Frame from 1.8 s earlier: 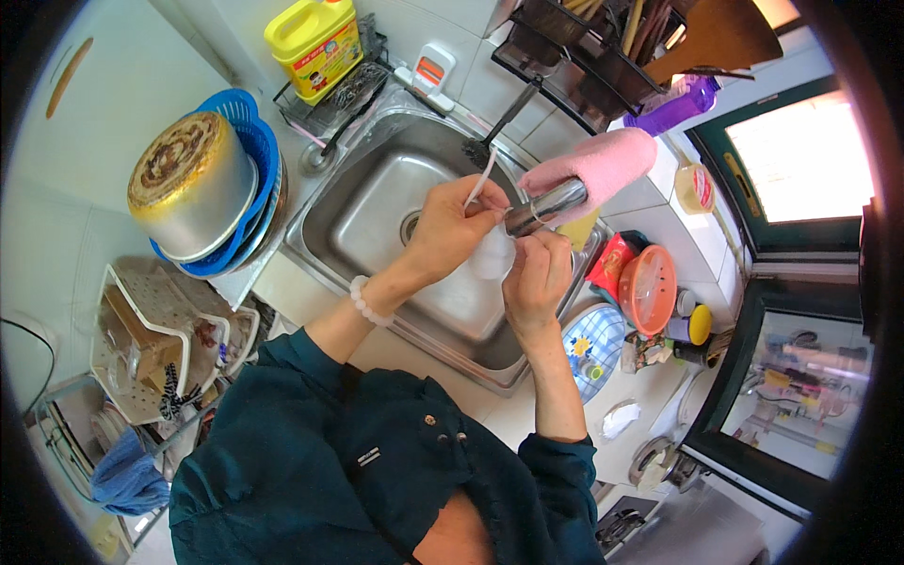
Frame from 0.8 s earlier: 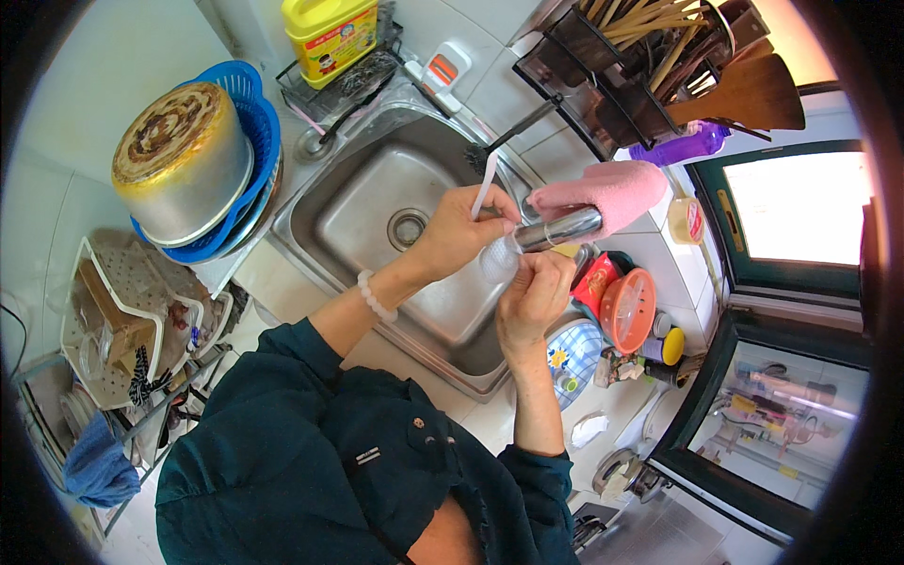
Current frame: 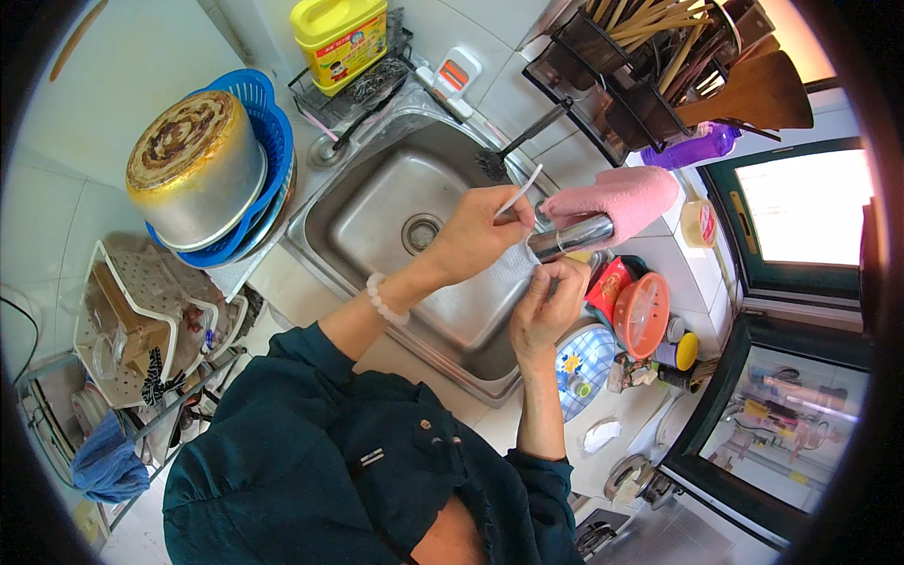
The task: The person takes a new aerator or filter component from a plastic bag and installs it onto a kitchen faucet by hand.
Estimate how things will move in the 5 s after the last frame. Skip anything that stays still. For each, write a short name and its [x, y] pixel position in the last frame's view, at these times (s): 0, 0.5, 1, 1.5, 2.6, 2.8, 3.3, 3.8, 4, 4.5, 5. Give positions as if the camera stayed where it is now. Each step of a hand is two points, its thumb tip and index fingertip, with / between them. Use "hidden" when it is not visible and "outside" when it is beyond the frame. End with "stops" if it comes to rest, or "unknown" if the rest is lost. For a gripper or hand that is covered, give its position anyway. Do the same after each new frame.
white mesh faucet filter bag: [516, 263] [514, 272] [515, 274] [510, 268] [509, 266] [509, 261] [508, 260] [513, 260] [504, 261] [499, 255] [492, 261]
pale pink plastic-handled small brush: [517, 194] [494, 190] [512, 195] [517, 193] [529, 197] [538, 197] [534, 200] [511, 224] [485, 217] [469, 225] [467, 250]
left hand: [527, 229]/[530, 223] [517, 231]/[514, 231] [520, 241]/[518, 248] [526, 230]/[521, 238] [532, 231]/[529, 235] [537, 229]/[533, 230] [536, 229]/[529, 230] [521, 224]/[518, 220] [511, 223]/[512, 226] [504, 250]/[509, 224] [498, 248]/[492, 226]
right hand: [541, 264]/[547, 269] [544, 260]/[553, 265] [545, 259]/[552, 265] [538, 260]/[547, 263] [540, 266]/[549, 270] [540, 267]/[547, 272] [538, 266]/[547, 270] [526, 262]/[539, 265] [523, 259]/[535, 261] [521, 275]/[531, 273] [513, 253]/[501, 236]

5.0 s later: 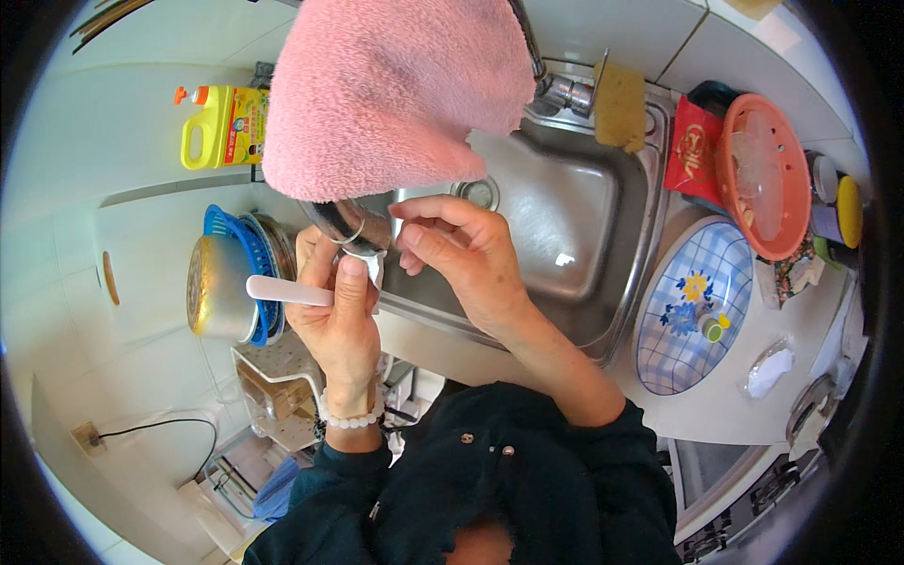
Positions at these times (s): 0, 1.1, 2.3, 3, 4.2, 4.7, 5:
white mesh faucet filter bag: [367, 266] [358, 269] [378, 267] [383, 274] [399, 254] [407, 251] [403, 229]
pale pink plastic-handled small brush: [294, 292] [301, 309] [315, 302] [314, 302] [338, 281] [370, 244] [360, 226]
left hand: [353, 253]/[352, 224] [343, 267]/[332, 221] [353, 262]/[349, 233] [351, 261]/[350, 234] [386, 255]/[371, 210] [394, 242]/[388, 198] [387, 233]/[396, 198]
right hand: [406, 231]/[394, 215] [379, 266]/[373, 267] [413, 226]/[414, 233] [395, 248]/[390, 257] [417, 231]/[420, 229] [430, 220]/[423, 183] [439, 204]/[422, 182]

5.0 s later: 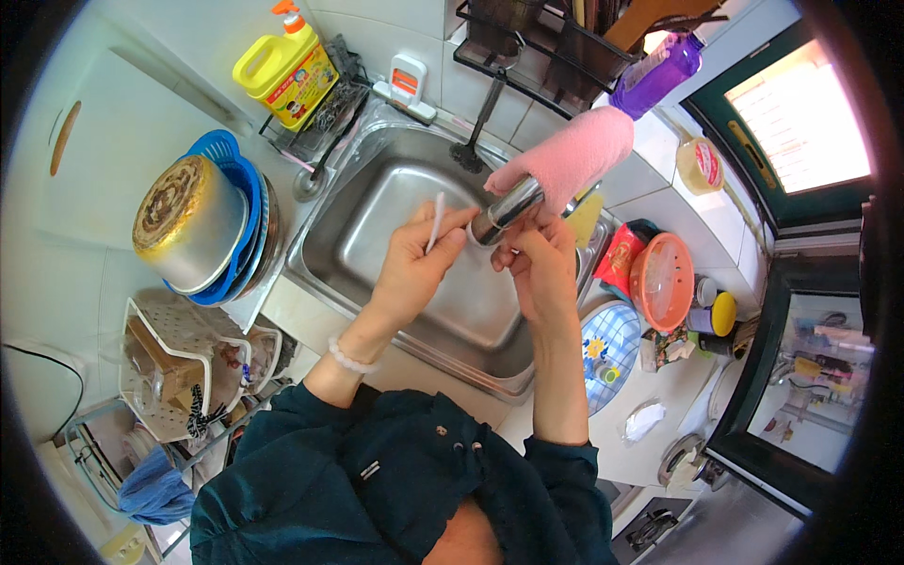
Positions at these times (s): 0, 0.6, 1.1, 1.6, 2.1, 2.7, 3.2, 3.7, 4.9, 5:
white mesh faucet filter bag: [476, 240] [472, 254] [476, 256] [479, 261] [481, 262] [482, 257] [484, 247] stops
pale pink plastic-handled small brush: [435, 225] [463, 170] [498, 174] [524, 188] [522, 184] [503, 171] [476, 179] [481, 171] [502, 176] [492, 174]
left hand: [462, 238]/[473, 218] [479, 223]/[480, 229] [485, 231]/[486, 238] [494, 229]/[492, 235] [496, 231]/[490, 237] [494, 214]/[492, 223] [491, 211]/[495, 226] [498, 211]/[498, 217] [502, 203]/[499, 211] [496, 204]/[497, 213]
right hand: [514, 234]/[512, 217] [522, 228]/[516, 220] [523, 242]/[532, 224] [530, 240]/[532, 242] [524, 257]/[524, 246] [533, 250]/[531, 247] [515, 262]/[521, 256] [520, 245]/[520, 255] [513, 257]/[519, 248] [511, 256]/[511, 246]

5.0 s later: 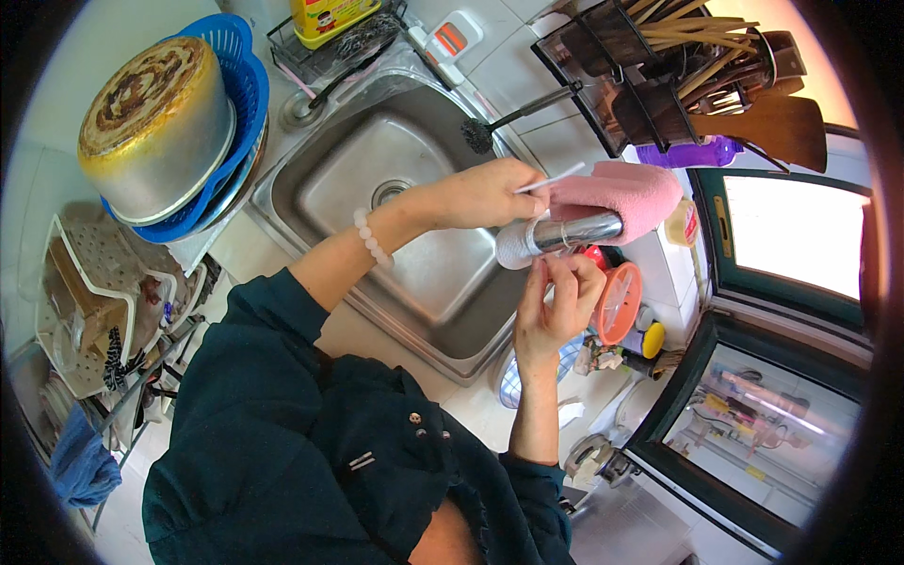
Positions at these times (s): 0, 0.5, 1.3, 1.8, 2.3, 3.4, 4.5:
pale pink plastic-handled small brush: [547, 179] [526, 188] [525, 185] [539, 184] [552, 197] [518, 193] [543, 199]
left hand: [542, 209]/[536, 216] [528, 226]/[528, 228] [534, 216]/[526, 220] [532, 221]/[533, 216] [545, 219]/[536, 219] [524, 227]/[520, 228] [530, 229]/[520, 224]

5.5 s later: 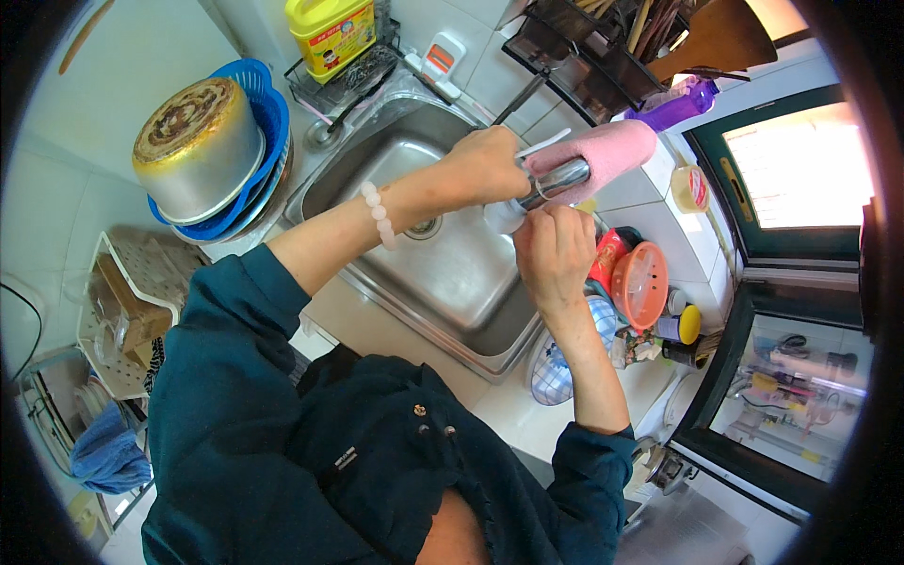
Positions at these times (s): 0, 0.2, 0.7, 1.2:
pale pink plastic-handled small brush: [541, 144] [532, 131] [523, 123] [468, 132]
left hand: [516, 183]/[500, 179] [518, 184]/[503, 186] [516, 181]/[507, 184] [492, 176]/[489, 178]
right hand: [534, 220]/[536, 213] [533, 219]/[535, 212] [536, 217]/[544, 212] [551, 228]/[561, 219]

